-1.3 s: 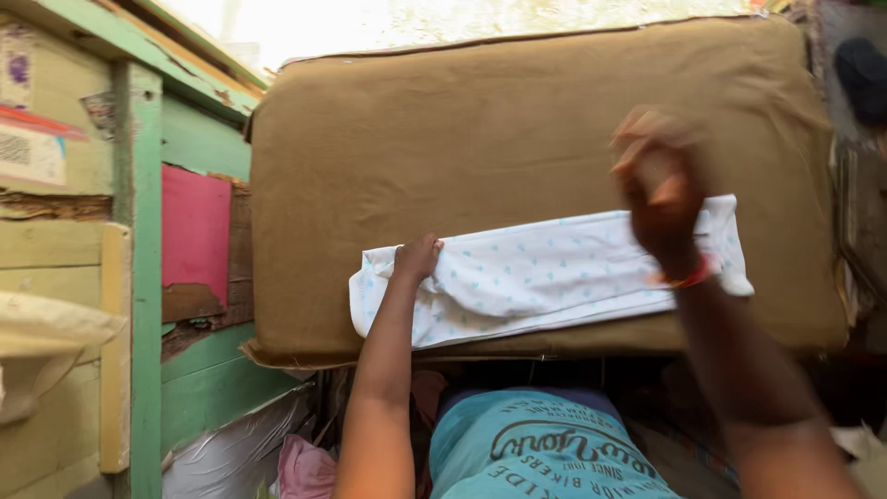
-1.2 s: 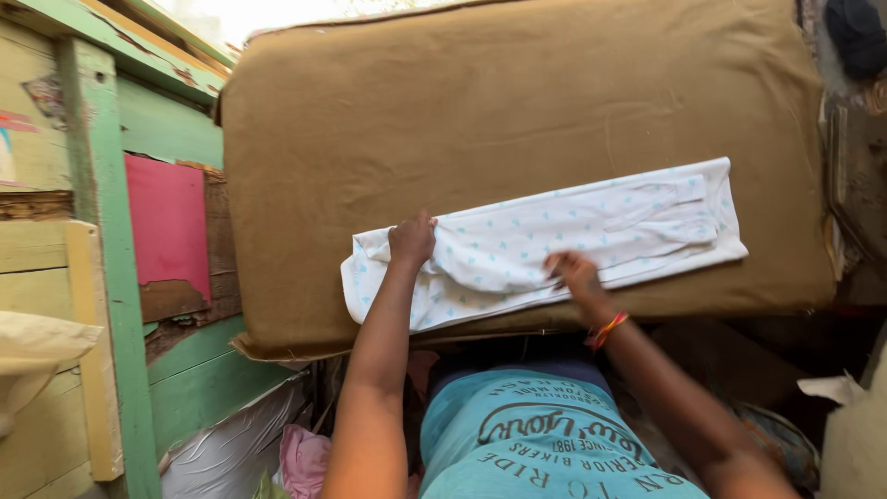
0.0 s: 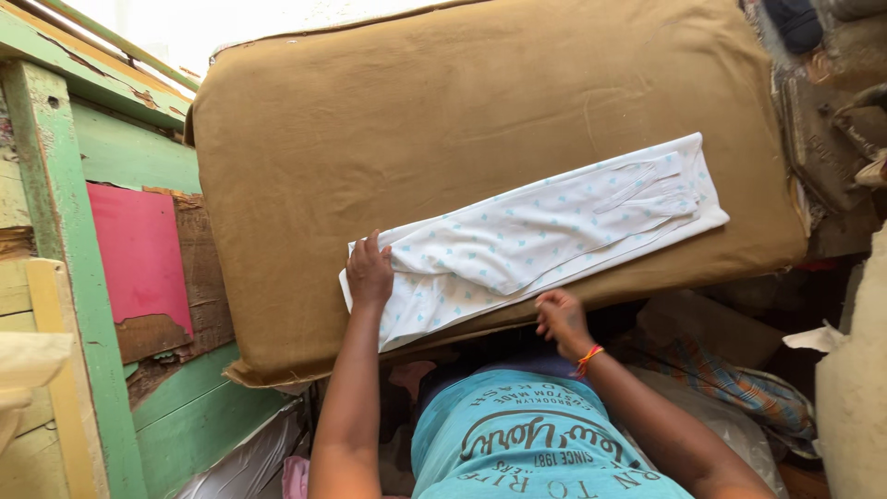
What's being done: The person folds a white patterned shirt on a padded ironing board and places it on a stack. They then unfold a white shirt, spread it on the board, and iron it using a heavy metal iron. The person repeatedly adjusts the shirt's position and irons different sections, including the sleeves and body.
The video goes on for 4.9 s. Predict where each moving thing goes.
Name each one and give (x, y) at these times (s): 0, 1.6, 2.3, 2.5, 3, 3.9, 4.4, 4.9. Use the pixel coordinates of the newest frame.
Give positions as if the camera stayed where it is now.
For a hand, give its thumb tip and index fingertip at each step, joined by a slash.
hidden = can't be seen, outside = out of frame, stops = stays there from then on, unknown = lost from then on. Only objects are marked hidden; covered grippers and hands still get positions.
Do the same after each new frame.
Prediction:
white shirt with turquoise pattern: (534, 243) (506, 230) (407, 272) (423, 244) (406, 269) (420, 264) (430, 255) (381, 248)
left hand: (389, 248)/(379, 231) (548, 224)/(510, 184) (549, 267)/(502, 227) (548, 261)/(509, 228) (536, 316)/(516, 296) (447, 255)/(423, 224) (451, 293)/(387, 279) (384, 252)/(386, 229)
right hand: (539, 297)/(537, 299) (641, 178)/(660, 169) (354, 248)/(336, 221) (313, 242)/(279, 195) (474, 252)/(449, 220) (475, 234)/(466, 195) (517, 228)/(520, 232) (472, 255)/(471, 245)

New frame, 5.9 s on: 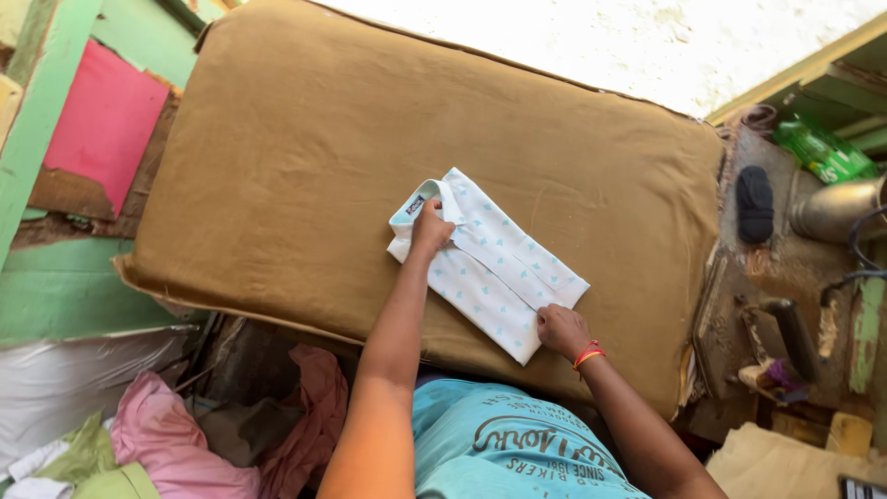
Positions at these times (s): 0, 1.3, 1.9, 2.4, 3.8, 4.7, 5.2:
white shirt with turquoise pattern: (492, 266) (515, 267) (593, 422) outside outside stops
left hand: (451, 227)/(439, 208) (490, 401)/(506, 392) (605, 483)/(624, 483) outside (508, 427)/(530, 401) (540, 432)/(557, 407) unknown
right hand: (544, 321)/(543, 325) (581, 313)/(585, 308) outside outside outside outside outside

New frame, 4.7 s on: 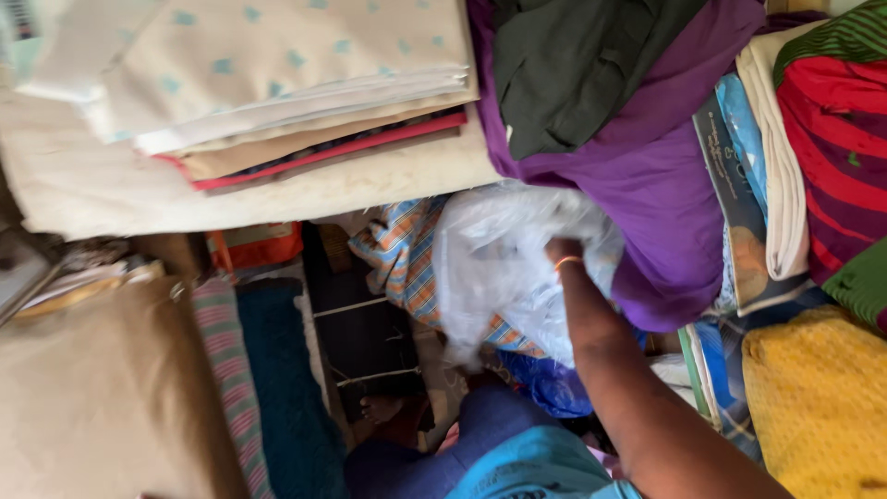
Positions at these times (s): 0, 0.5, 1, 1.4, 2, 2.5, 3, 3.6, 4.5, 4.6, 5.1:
white shirt with faint gray print: hidden hidden (577, 258) (510, 353) (610, 116) (493, 314) outside outside outside outside outside
clear plastic bag: (513, 270) (558, 274) (562, 276) (533, 261) (533, 261) (533, 261) hidden hidden hidden hidden hidden
right hand: (533, 231)/(539, 222) (578, 248)/(578, 244) (601, 256)/(601, 252) (544, 370)/(536, 371) (558, 275)/(553, 259) (492, 292)/(504, 289) outside (191, 470)/(72, 483) outside outside outside

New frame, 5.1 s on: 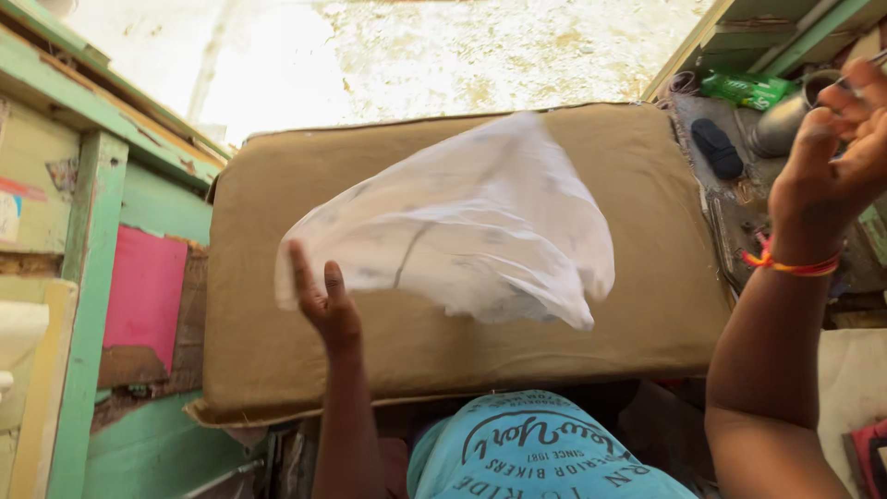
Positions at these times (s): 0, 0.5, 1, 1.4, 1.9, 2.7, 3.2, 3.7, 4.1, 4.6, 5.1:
white shirt with faint gray print: (464, 229) (388, 283) (519, 271) (526, 278) (523, 302) (461, 159) (492, 257) (480, 274) (476, 266) (407, 280) (261, 380)
left hand: (342, 268)/(327, 250) (429, 316)/(405, 286) (423, 330)/(404, 309) (474, 307)/(474, 289) (563, 259)/(573, 190) outside/(228, 2) (407, 378)/(404, 376) (507, 361)/(509, 348) (509, 340)/(506, 339) (305, 299)/(297, 296) outside
right hand: (784, 140)/(788, 116) (487, 306)/(495, 272) (702, 263)/(706, 248) (603, 255)/(599, 240) (561, 243)/(566, 232) outside (566, 315)/(572, 310) (572, 283)/(560, 280) (580, 275)/(572, 272) (575, 235)/(563, 233) (577, 359)/(592, 347)

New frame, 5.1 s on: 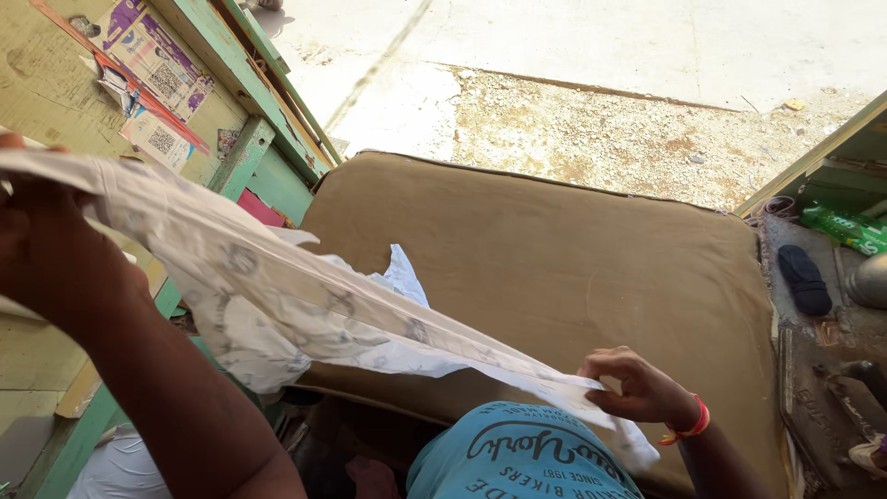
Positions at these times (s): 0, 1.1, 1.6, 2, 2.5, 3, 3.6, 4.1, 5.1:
white shirt with faint gray print: (319, 305) (549, 228) (527, 267) (530, 286) (499, 273) stops
heavy metal iron: (838, 416) (838, 416) (838, 416) (838, 416) (838, 416) (838, 416) (838, 416) (856, 388) (645, 356)
left hand: (58, 168)/(49, 147) (368, 172)/(372, 171) (381, 312)/(381, 315) (423, 317)/(424, 313) (558, 329)/(555, 298) (556, 330)/(552, 299) (560, 357)/(553, 316) (518, 430)/(510, 413) (392, 317)/(369, 302)
right hand: (581, 394)/(598, 387) (818, 312)/(818, 314) (719, 358)/(716, 357) (726, 369)/(716, 358) (772, 332)/(822, 335) (657, 359)/(691, 330) (691, 379)/(708, 347) (833, 348)/(857, 362) (643, 338)/(662, 338)

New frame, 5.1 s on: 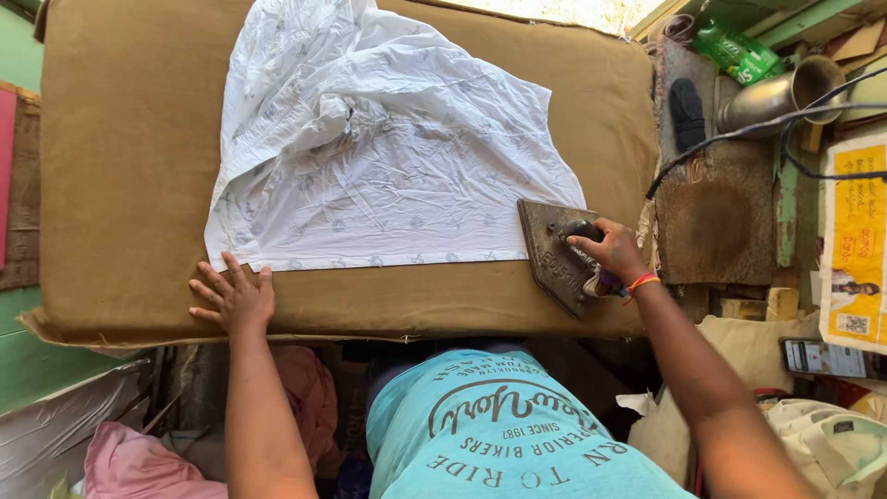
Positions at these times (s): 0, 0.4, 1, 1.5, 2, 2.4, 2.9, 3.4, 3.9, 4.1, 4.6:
heavy metal iron: (568, 254) (562, 260) (506, 259) (437, 253) (347, 265) (311, 270) (295, 273) (305, 266) (305, 266) (305, 266) (319, 254)
left hand: (266, 267)/(224, 253) (263, 274)/(217, 259) (240, 260)/(208, 258) (218, 252)/(203, 258) (253, 257)/(253, 226) (236, 278)/(200, 212) (215, 267)/(205, 211) (215, 360)/(196, 351) (398, 366)/(388, 357) (393, 343)/(387, 338) (374, 379)/(365, 374)
right hand: (569, 240)/(584, 232) (557, 247)/(566, 250) (489, 263)/(506, 247) (417, 263)/(442, 240) (321, 282)/(344, 252) (275, 278)/(283, 231) (256, 280)/(270, 239) (308, 220)/(305, 211) (536, 273)/(541, 234) (538, 278)/(540, 238) (364, 278)/(334, 247)

